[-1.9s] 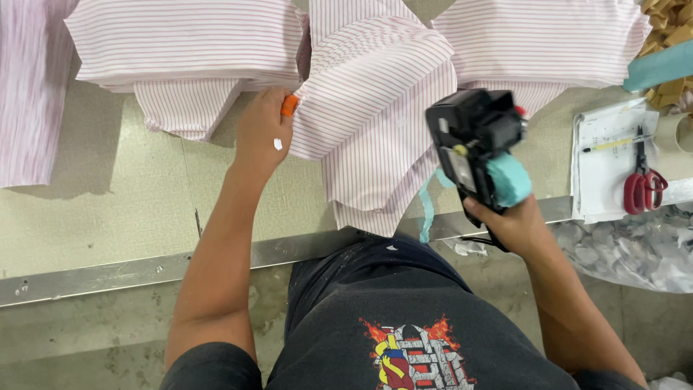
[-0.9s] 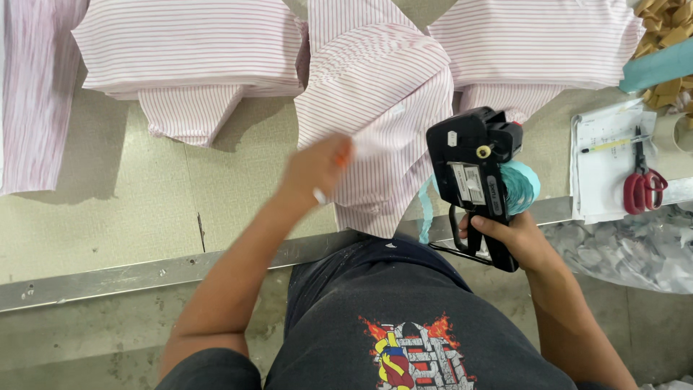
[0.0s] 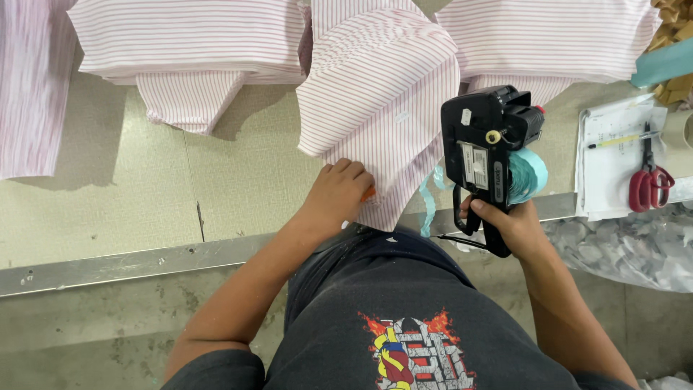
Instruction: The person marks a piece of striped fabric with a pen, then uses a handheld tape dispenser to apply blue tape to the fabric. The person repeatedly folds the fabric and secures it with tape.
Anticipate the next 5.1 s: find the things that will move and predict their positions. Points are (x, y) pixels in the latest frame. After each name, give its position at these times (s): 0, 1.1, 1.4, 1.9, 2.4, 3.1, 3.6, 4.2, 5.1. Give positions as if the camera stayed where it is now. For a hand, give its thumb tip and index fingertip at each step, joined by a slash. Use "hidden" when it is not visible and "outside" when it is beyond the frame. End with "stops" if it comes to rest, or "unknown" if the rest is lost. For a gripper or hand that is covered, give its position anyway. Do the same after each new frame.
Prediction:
black handheld label gun with blue tape: (489, 157) (447, 154) (474, 151) (470, 141) (490, 163) (461, 180) (466, 179) (462, 170) (447, 171)
left hand: (366, 192)/(366, 187) (342, 142)/(339, 126) (361, 181)/(357, 177) (370, 191)/(356, 173) (360, 177)/(357, 179) (360, 192)/(360, 176) (347, 162)/(352, 154) (376, 178)/(368, 158) (317, 129)/(315, 114)
right hand: (466, 203)/(466, 202) (447, 205)/(476, 208) (464, 203)/(484, 202) (446, 191)/(471, 167) (486, 208)/(496, 213) (461, 230)/(488, 225) (467, 229)/(491, 227) (453, 217)/(469, 215) (455, 221)/(478, 202)

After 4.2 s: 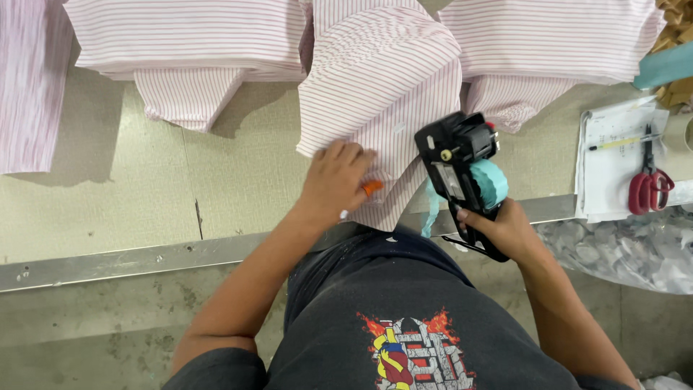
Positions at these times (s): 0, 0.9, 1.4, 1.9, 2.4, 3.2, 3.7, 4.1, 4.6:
black handheld label gun with blue tape: (463, 172) (449, 172) (475, 169) (438, 158) (532, 192) (534, 181) stops
left hand: (377, 178)/(369, 158) (319, 128)/(318, 113) (350, 179)/(358, 170) (318, 103)/(315, 102) (373, 187)/(368, 180) (398, 149)/(393, 117) (404, 153)/(403, 137) (401, 154)/(401, 150) (396, 159)/(398, 159)
right hand: (453, 219)/(469, 217) (456, 223)/(479, 204) (464, 216)/(480, 223) (438, 212)/(457, 204) (514, 218)/(512, 224) (408, 131)/(403, 122) (418, 142)/(423, 143) (416, 159)/(423, 156) (413, 166)/(419, 169)

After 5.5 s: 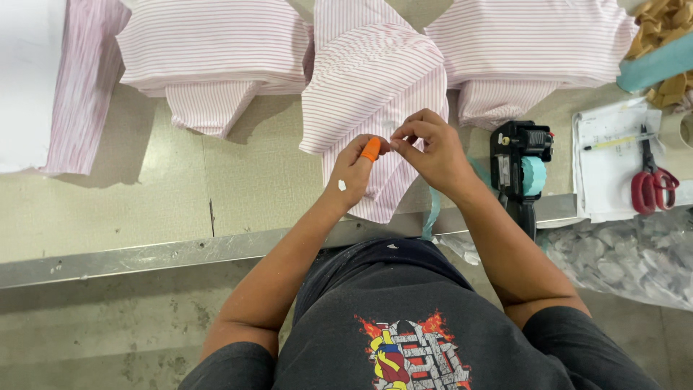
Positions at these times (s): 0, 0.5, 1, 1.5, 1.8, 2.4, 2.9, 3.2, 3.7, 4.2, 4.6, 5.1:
black handheld label gun with blue tape: (520, 170) (520, 170) (520, 170) (521, 171) (464, 155) (467, 168) (454, 143) (429, 142) (474, 158) (443, 135) (471, 149) (482, 145)
left hand: (377, 140)/(391, 144) (408, 151)/(412, 122) (392, 161)/(392, 152) (333, 142)/(331, 137) (355, 127)/(321, 97) (341, 160)/(347, 152) (334, 135)/(332, 125) (345, 154)/(343, 145) (340, 158)/(345, 156) (304, 112)/(299, 95) (368, 183)/(360, 177) (349, 162)/(359, 157)
right hand: (393, 143)/(395, 139) (396, 175)/(403, 176) (549, 173)/(559, 168) (492, 203)/(506, 204) (444, 202)/(459, 191) (455, 211)/(474, 208) (435, 185)/(458, 190) (426, 187)/(452, 185) (451, 199)/(467, 200) (424, 183)/(451, 185) (449, 194)/(465, 197) (453, 189)/(458, 188)

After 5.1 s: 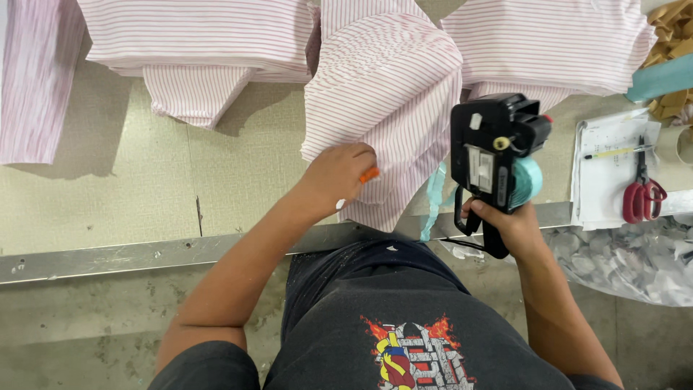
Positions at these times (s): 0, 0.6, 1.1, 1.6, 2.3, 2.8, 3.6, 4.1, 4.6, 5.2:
black handheld label gun with blue tape: (496, 160) (439, 152) (519, 202) (515, 180) stops
left hand: (356, 170)/(367, 165) (313, 117)/(311, 100) (365, 175)/(376, 164) (400, 138)/(401, 113) (390, 143)/(402, 118) (391, 143)/(399, 128) (389, 144)/(399, 128) (391, 143)/(399, 125) (370, 154)/(376, 136) (388, 174)/(377, 146)
right hand: (464, 205)/(468, 203) (434, 201)/(459, 203) (499, 229)/(509, 240) (427, 126)/(425, 115) (408, 128)/(418, 124) (413, 122)/(420, 124) (411, 123)/(418, 127) (440, 119)/(438, 120) (393, 137)/(398, 134) (413, 121)/(417, 118)

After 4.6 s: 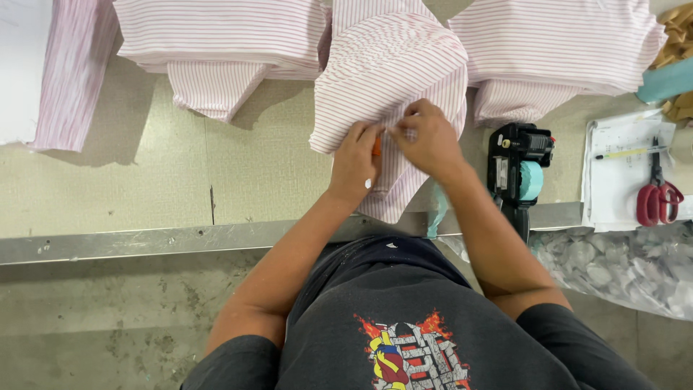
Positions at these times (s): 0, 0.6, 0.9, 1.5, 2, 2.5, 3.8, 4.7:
black handheld label gun with blue tape: (519, 173) (519, 173) (519, 173) (519, 173) (519, 179) (497, 163) (484, 174) (481, 167)
left hand: (376, 146)/(383, 128) (393, 165)/(383, 137) (393, 155)/(385, 143) (370, 171)/(362, 171) (379, 177)/(363, 170) (372, 126)/(361, 94) (326, 120)/(331, 115) (375, 179)/(370, 173)
right hand: (399, 130)/(404, 128) (419, 115)/(423, 113) (400, 181)/(406, 175) (543, 180)/(561, 193) (492, 203)/(515, 201) (468, 207)/(480, 195) (470, 217)/(487, 223) (460, 209)/(479, 214)

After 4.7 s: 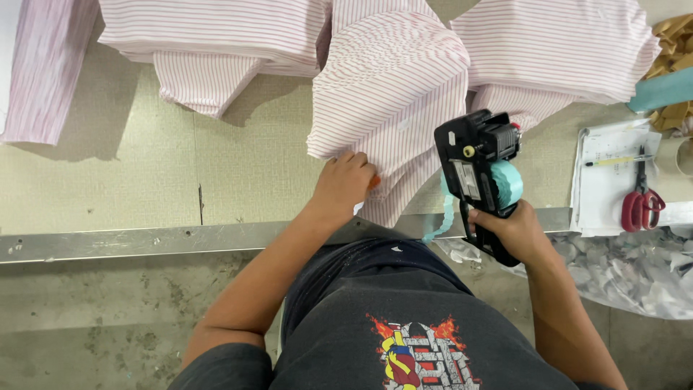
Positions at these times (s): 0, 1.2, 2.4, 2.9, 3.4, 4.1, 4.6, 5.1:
black handheld label gun with blue tape: (480, 174) (453, 150) (450, 157) (479, 156) (458, 150) (481, 165) (432, 152) (489, 163)
left hand: (372, 182)/(367, 176) (318, 67)/(310, 62) (314, 96)/(308, 77) (367, 184)/(369, 175) (316, 86)/(319, 90) (357, 168)/(363, 162) (330, 88)/(323, 87) (350, 154)/(360, 146)
right hand: (458, 216)/(476, 222) (454, 192)/(472, 191) (445, 200)/(469, 202) (465, 201)/(479, 204) (447, 197)/(470, 199) (468, 209)/(485, 216) (433, 200)/(461, 197) (469, 208)/(484, 214)

